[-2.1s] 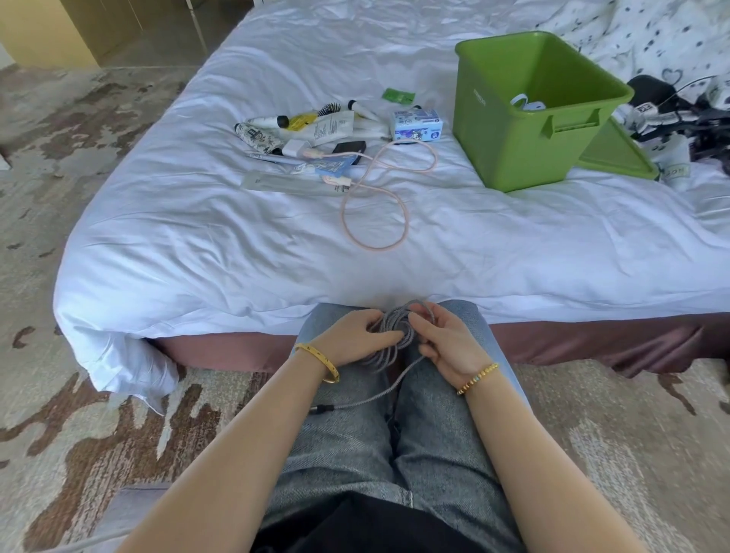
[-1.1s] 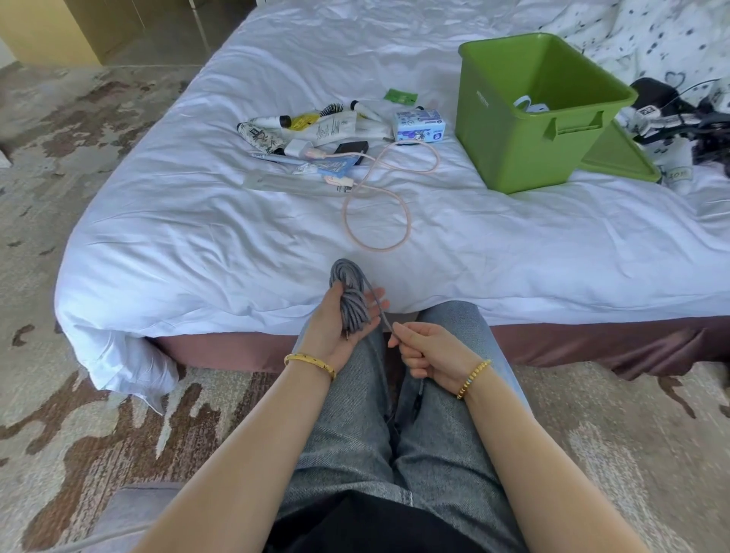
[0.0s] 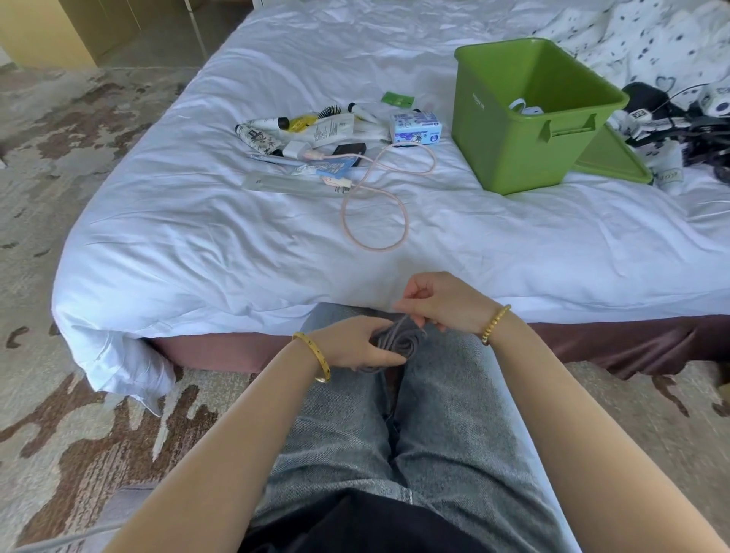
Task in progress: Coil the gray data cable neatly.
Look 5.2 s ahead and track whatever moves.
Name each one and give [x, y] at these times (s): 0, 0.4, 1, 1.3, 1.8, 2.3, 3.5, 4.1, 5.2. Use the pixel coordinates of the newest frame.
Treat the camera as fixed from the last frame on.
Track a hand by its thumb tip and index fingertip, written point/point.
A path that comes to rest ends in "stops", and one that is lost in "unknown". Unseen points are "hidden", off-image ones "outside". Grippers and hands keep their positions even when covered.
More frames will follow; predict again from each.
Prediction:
gray data cable: [396, 340] [407, 326] [388, 304] [386, 287] [373, 276] [385, 297] [392, 301] [408, 319] [397, 316]
left hand: [408, 354]/[404, 347] [412, 319]/[404, 339] [389, 293]/[397, 280] [384, 275]/[394, 272] [367, 266]/[365, 270] [378, 287]/[377, 281] [387, 282]/[389, 270] [396, 297]/[395, 295] [395, 296]/[387, 297]
right hand: [392, 303]/[408, 309] [392, 278]/[409, 295] [398, 302]/[392, 311] [396, 301]/[394, 310] [392, 287]/[388, 285] [389, 304]/[388, 314] [412, 284]/[415, 303] [424, 283]/[423, 300] [395, 305]/[399, 316]

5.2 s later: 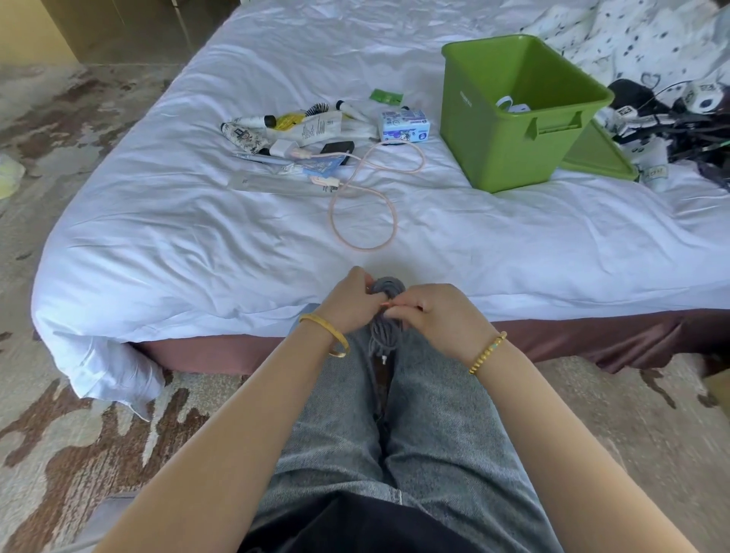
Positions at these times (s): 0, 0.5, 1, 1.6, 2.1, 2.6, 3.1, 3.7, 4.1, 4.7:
gray data cable: [386, 317] [390, 305] [400, 294] [397, 296] [396, 290] [392, 298] [392, 287] [397, 288] [417, 243] [495, 108]
left hand: [383, 296]/[376, 298] [388, 286]/[391, 279] [395, 283]/[407, 269] [402, 271]/[404, 269] [392, 267]/[397, 266] [391, 270]/[398, 267] [392, 262]/[397, 256] [397, 268]/[400, 249] [420, 266]/[411, 252] [465, 120]/[469, 115]
right hand: [383, 306]/[387, 316] [395, 295]/[408, 306] [401, 279]/[403, 266] [398, 287]/[397, 282] [389, 275]/[390, 280] [389, 281]/[382, 283] [400, 274]/[387, 267] [397, 268]/[389, 265] [421, 240]/[415, 229] [479, 134]/[468, 120]

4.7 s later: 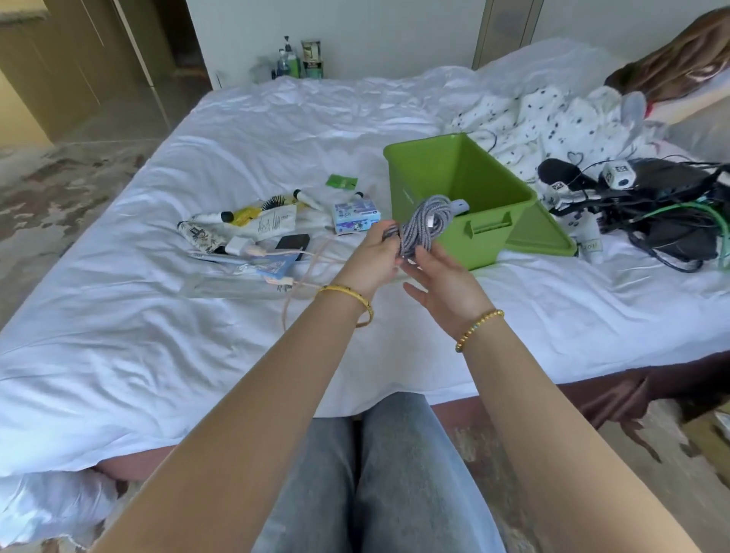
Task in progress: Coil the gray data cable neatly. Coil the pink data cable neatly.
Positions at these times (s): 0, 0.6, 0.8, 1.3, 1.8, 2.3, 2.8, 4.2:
gray data cable: [425, 225] [475, 170] [461, 180] hidden hidden hidden hidden hidden
pink data cable with white charger: [310, 274] [310, 274] [310, 274] [310, 274] [310, 274] [300, 303] [315, 273] [314, 368]
left hand: [400, 236]/[405, 228] [458, 200]/[442, 207] [441, 214]/[442, 217] [395, 177]/[400, 181] [282, 277]/[288, 268] [267, 297]/[272, 277] [284, 292]/[278, 273] [309, 365]/[315, 375]
right hand: [414, 250]/[402, 235] [485, 164]/[489, 171] [478, 178]/[483, 183] [433, 165]/[422, 166] [309, 272]/[313, 256] [307, 294]/[307, 278] [306, 270]/[307, 279] [344, 326]/[346, 324]

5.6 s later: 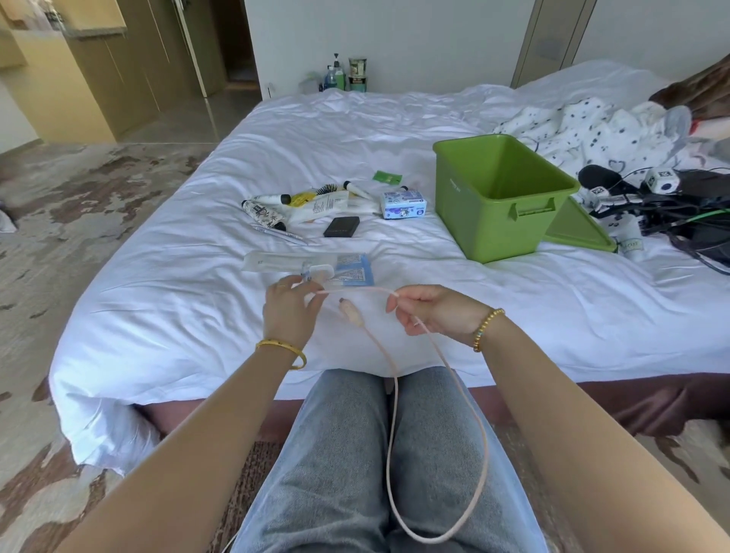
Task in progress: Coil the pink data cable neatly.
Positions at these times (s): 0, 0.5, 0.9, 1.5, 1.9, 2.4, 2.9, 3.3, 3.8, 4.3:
pink data cable with white charger: [394, 296] [382, 351] [384, 360] [383, 367] [363, 355] [394, 406] [382, 374] [379, 366] [395, 392] [397, 385]
left hand: [318, 291]/[316, 287] [364, 304]/[366, 323] [398, 368]/[390, 384] [379, 372]/[383, 373] [367, 367]/[362, 358] [418, 414]/[415, 394] [365, 367]/[379, 361] [382, 356]/[376, 358] [399, 397]/[398, 402] [390, 383]/[393, 407]
right hand: [394, 302]/[386, 312] [406, 316]/[396, 308] [410, 295]/[401, 316] [413, 332]/[410, 307] [426, 355]/[414, 328] [382, 385]/[376, 388] [391, 358]/[384, 361] [380, 377]/[370, 371] [398, 376]/[389, 377] [387, 370]/[391, 367]

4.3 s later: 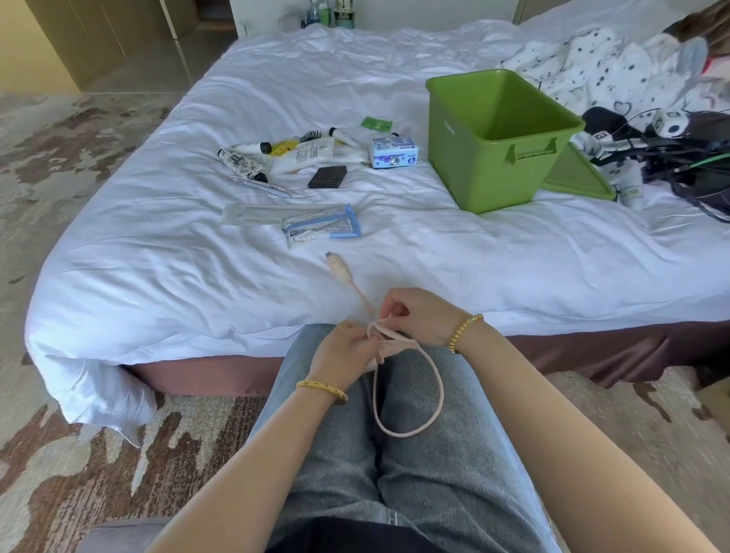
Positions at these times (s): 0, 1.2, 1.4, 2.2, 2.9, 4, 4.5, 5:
pink data cable with white charger: [386, 337] [348, 310] [353, 306] [366, 325] [342, 291] [367, 306] [359, 281] [339, 279]
left hand: [379, 336]/[381, 359] [331, 295]/[333, 284] [326, 286]/[331, 278] [373, 318]/[362, 305] [330, 274]/[343, 274] [386, 307]/[367, 304] [346, 261]/[362, 271] [317, 262]/[325, 268]
right hand: [375, 323]/[380, 320] [401, 329]/[398, 322] [373, 307]/[374, 319] [371, 321]/[364, 325] [359, 318]/[367, 329] [377, 279]/[366, 279] [390, 268]/[387, 281] [362, 309]/[369, 320]

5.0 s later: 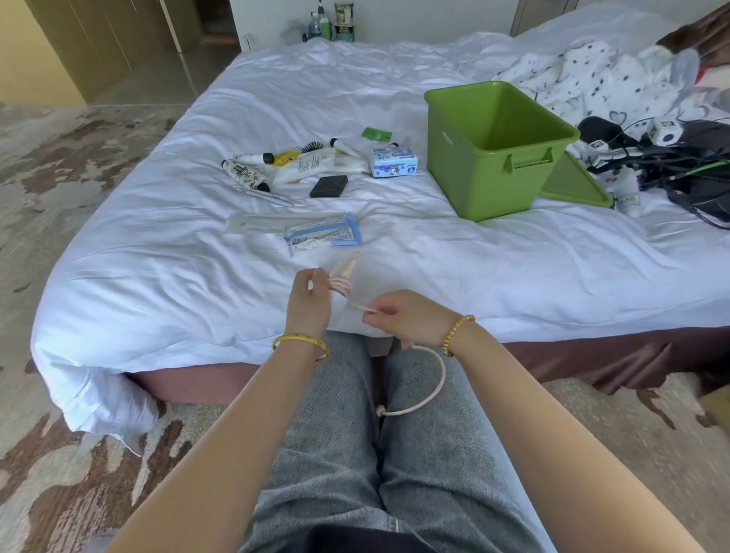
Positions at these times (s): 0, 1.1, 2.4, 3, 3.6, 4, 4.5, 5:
pink data cable with white charger: [340, 286] [369, 300] [387, 329] [356, 277] [364, 248] [427, 234] [486, 116] [474, 136]
left hand: [319, 270]/[327, 276] [360, 276]/[377, 291] [394, 312]/[394, 309] [341, 259]/[350, 263] [351, 242]/[343, 223] [414, 236]/[428, 218] [473, 117]/[475, 109] [467, 134]/[470, 134]
right hand: [363, 316]/[370, 327] [389, 278]/[389, 283] [367, 298]/[368, 296] [386, 284]/[378, 289] [380, 258]/[369, 272] [430, 201]/[421, 224] [480, 124]/[475, 108] [477, 135]/[485, 137]

